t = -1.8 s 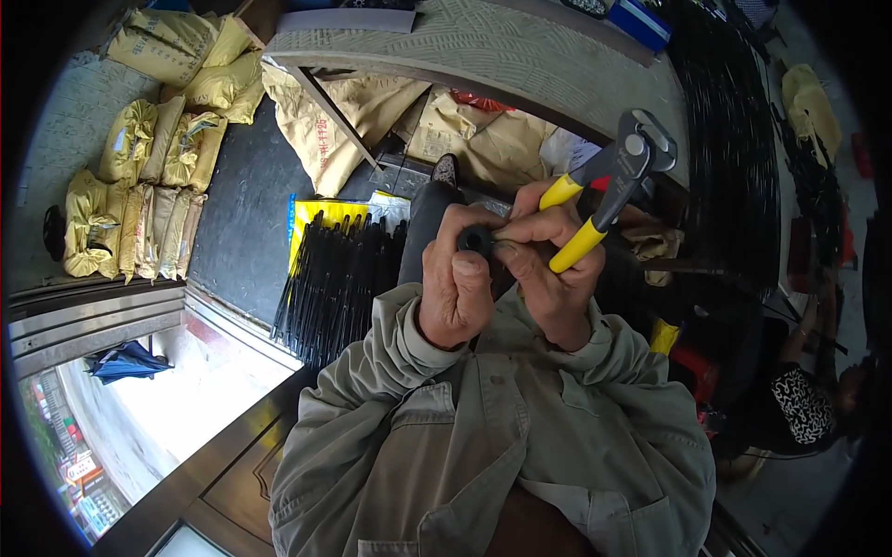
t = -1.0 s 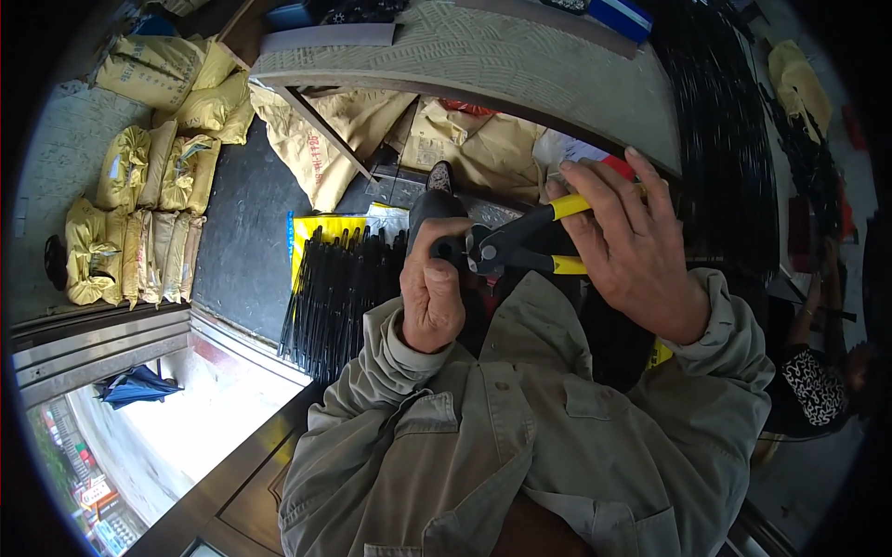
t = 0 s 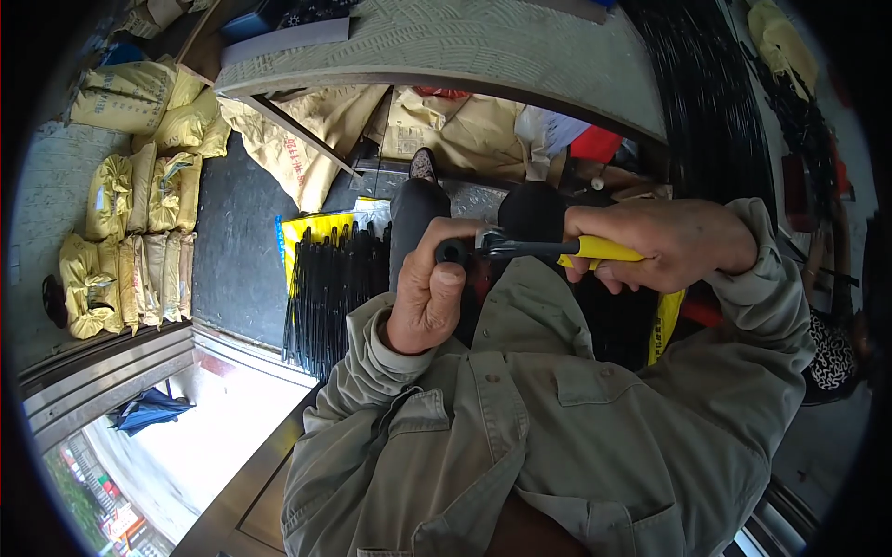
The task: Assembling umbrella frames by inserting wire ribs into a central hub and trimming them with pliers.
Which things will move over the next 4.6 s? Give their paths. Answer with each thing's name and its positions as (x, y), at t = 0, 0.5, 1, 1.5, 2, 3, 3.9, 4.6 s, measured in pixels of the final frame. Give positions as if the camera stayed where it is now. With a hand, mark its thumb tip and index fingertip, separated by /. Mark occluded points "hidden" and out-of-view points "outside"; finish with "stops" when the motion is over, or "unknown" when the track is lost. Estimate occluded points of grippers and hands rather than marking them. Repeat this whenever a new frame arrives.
yellow-handled cutting pliers: (557, 248) (576, 65) (595, 64) stops
assembled black umbrella frame: (452, 256) (205, 340) hidden hidden hidden hidden hidden hidden
left hand: (448, 271)/(485, 224) (125, 499)/(94, 440) (311, 237)/(294, 227) (411, 217)/(399, 197) (577, 192)/(594, 160) (621, 216)/(638, 201) outside outside
right hand: (596, 277)/(577, 263) (577, 82)/(578, 61) (653, 68)/(674, 60) (662, 55)/(671, 56) (666, 44)/(672, 47) unknown

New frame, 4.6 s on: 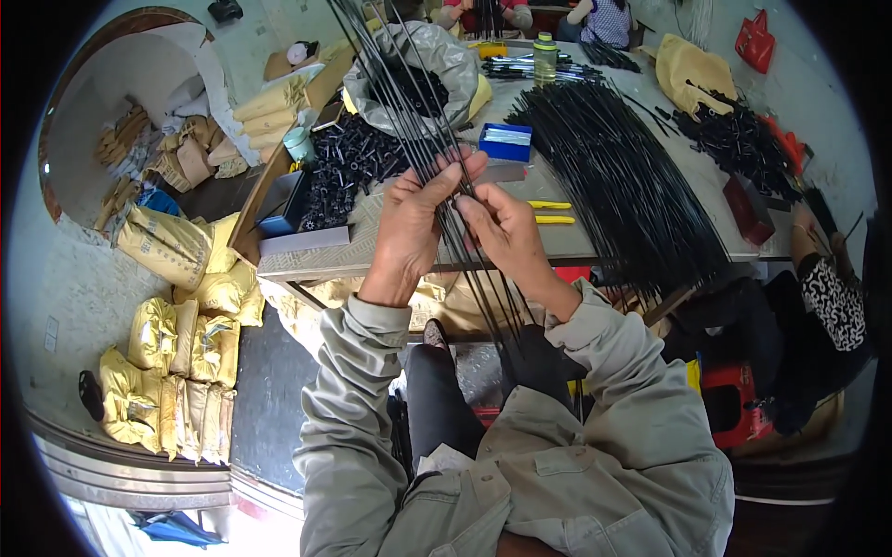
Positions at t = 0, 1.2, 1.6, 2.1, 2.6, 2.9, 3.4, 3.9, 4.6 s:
bunch of black umbrella ribs: (440, 181) (444, 196) (466, 194) (470, 227) (428, 263) (432, 268) (444, 253) (441, 252) (427, 254)
left hand: (452, 165)/(464, 148) (442, 163)/(455, 154) (415, 193)/(404, 183) (451, 271)/(454, 270) (386, 182)/(394, 156) (439, 284)/(440, 224) (452, 272)/(455, 228) (451, 272)/(454, 227) (441, 265)/(436, 219)
right hand: (463, 204)/(461, 209) (459, 221)/(448, 215) (476, 215)/(461, 223) (473, 238)/(457, 250) (438, 300)/(430, 303) (445, 310)/(439, 313) (454, 156)/(458, 156) (473, 99)/(469, 111) (501, 133)/(500, 131)

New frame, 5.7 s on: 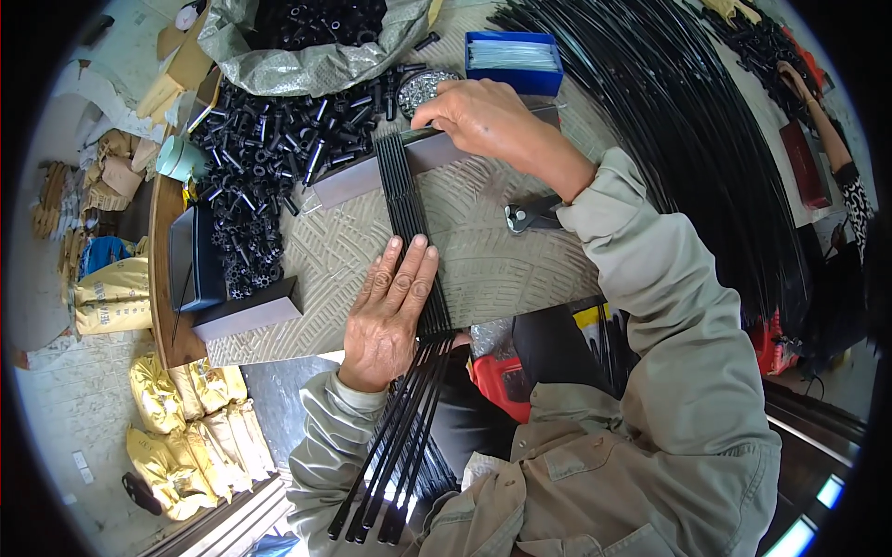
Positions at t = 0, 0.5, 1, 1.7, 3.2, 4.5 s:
bunch of black umbrella ribs: hidden hidden (433, 312) (435, 316) hidden (450, 331)
right hand: (438, 122)/(423, 122) (440, 125)/(425, 125) (434, 120)/(422, 124) (448, 116)/(448, 114) (455, 121)/(441, 121) (452, 114)/(451, 110)

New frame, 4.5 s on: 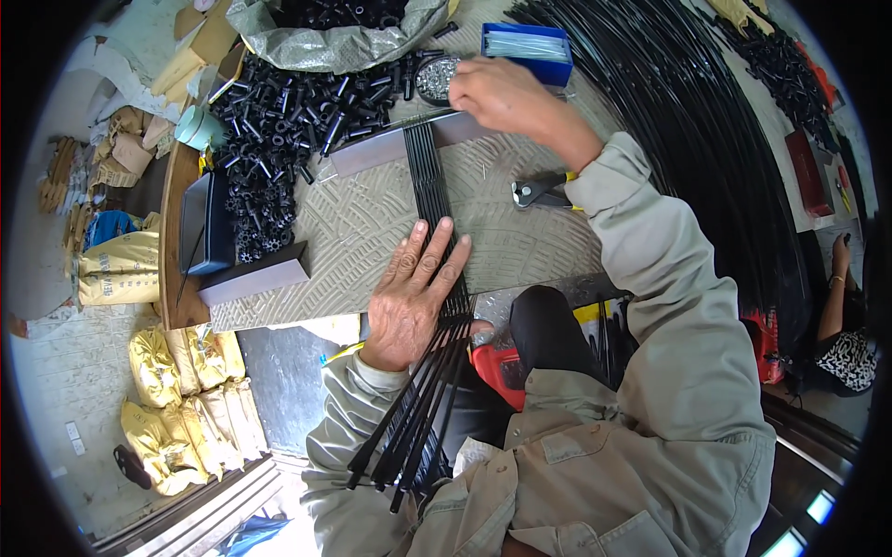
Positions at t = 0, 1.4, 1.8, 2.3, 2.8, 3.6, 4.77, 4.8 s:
bunch of black umbrella ribs: (452, 299) (442, 383) (442, 371) (441, 376) (420, 386) (447, 235) (510, 365) (511, 365)
left hand: (486, 322)/(460, 235) (453, 353)/(463, 296) (447, 342)/(464, 293) (462, 363)/(474, 309) (464, 414)/(453, 338) (485, 291)/(484, 239) (535, 414)/(531, 408) (540, 418)/(538, 412)
right hand: (465, 97)/(464, 93) (555, 329)/(506, 351) (525, 329)/(481, 334) (537, 332)/(477, 378) (495, 376)/(409, 444) (561, 473)/(546, 472) (523, 424)/(515, 418) (524, 425)/(517, 420)

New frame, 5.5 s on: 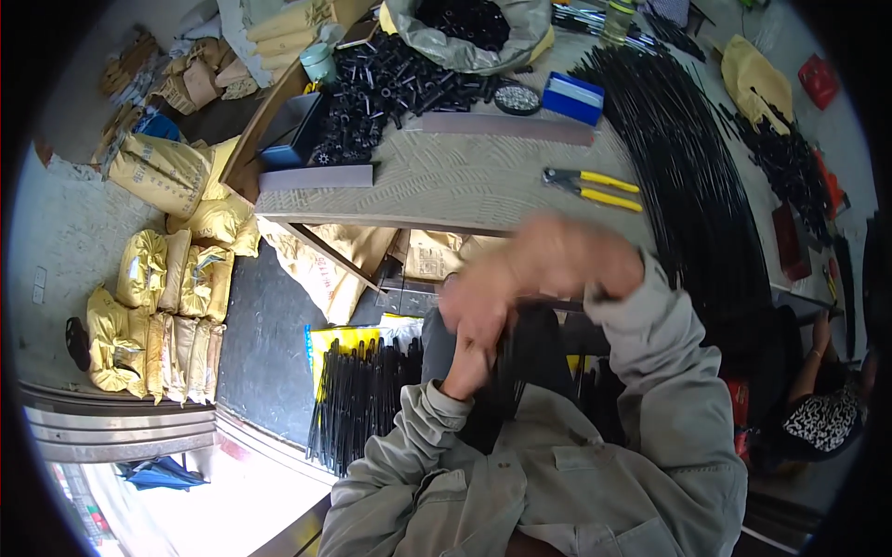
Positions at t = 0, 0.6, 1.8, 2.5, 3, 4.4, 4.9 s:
bunch of black umbrella ribs: (505, 355) (482, 321) (517, 402) (528, 412) (529, 410) (518, 402) (517, 401)
short black plastic hub: hidden hidden (522, 287) (516, 320) (520, 326) (485, 312) (486, 315)
long black plastic runner hub: hidden (418, 82) (549, 265) (542, 283) (541, 286) (543, 337) (541, 344)
thin silver wire: hidden hidden (514, 304) (539, 330) (527, 327) (515, 317) (514, 319)
thin silver wire: hidden hidden (525, 314) (545, 338) (541, 336) (516, 326) (516, 328)
left hand: (508, 329)/(510, 311) (480, 287)/(487, 296) (507, 317)/(519, 314) (522, 352)/(509, 330) (522, 349)/(509, 330) (494, 342)/(477, 320) (498, 343)/(479, 321)
right hand: (496, 287)/(465, 296) (429, 91)/(423, 92) (523, 274)/(509, 265) (515, 306)/(502, 296) (514, 315)/(505, 303) (518, 336)/(510, 316) (536, 321)/(528, 314)

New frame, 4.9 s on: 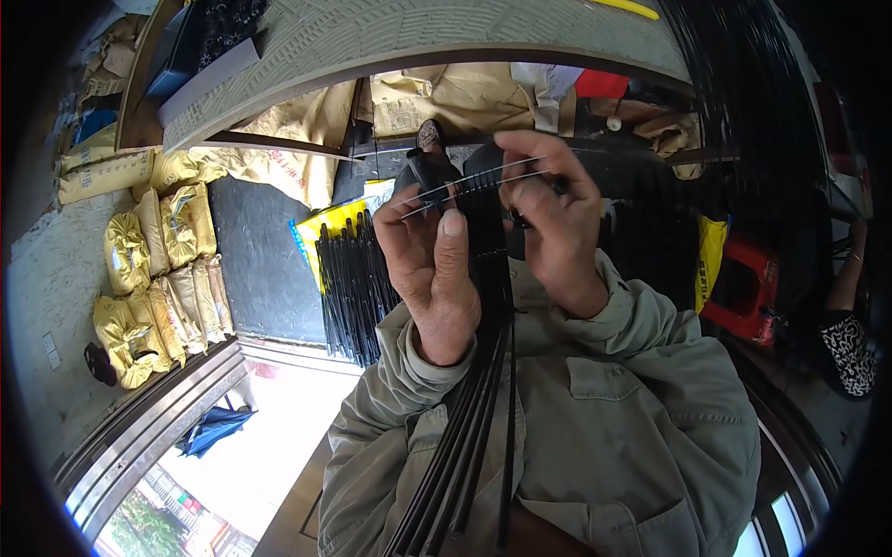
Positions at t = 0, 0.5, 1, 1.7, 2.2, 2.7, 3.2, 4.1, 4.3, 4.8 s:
bunch of black umbrella ribs: (492, 306) (493, 311) (490, 318) (488, 317) (475, 328) (473, 324) (469, 325) (470, 331) (473, 331) (292, 301)
short black plastic hub: (425, 175) (410, 189) (405, 190) (463, 174) hidden hidden hidden hidden hidden hidden
long black plastic runner hub: (521, 212) (521, 220) (506, 221) (493, 121) (437, 136) (432, 135) (398, 148) (329, 196) (335, 190) (303, 227)
thin silver wire: (471, 175) (462, 187) (452, 196) (479, 191) (489, 191) (459, 191) (444, 188) (398, 203) (400, 196) (429, 260)
thin silver wire: (477, 189) (468, 198) (457, 203) (483, 197) (491, 200) (461, 197) (449, 199) (409, 211) (411, 201) (435, 267)
left hand: (452, 217)/(417, 186) (425, 230)/(403, 205) (407, 231)/(408, 194) (470, 209)/(474, 177) (464, 216)/(457, 187) (453, 211)/(443, 172) (413, 225)/(420, 182) (355, 259)/(375, 188) (354, 254)/(374, 184) (366, 294)/(305, 228)
right hand: (507, 174)/(494, 164) (458, 237)/(463, 229) (447, 245)/(449, 221) (462, 77)/(430, 59) (425, 170)/(379, 100) (420, 169)/(393, 111) (438, 225)/(482, 110) (403, 253)/(407, 252) (404, 253)/(406, 249) (380, 281)/(394, 250)

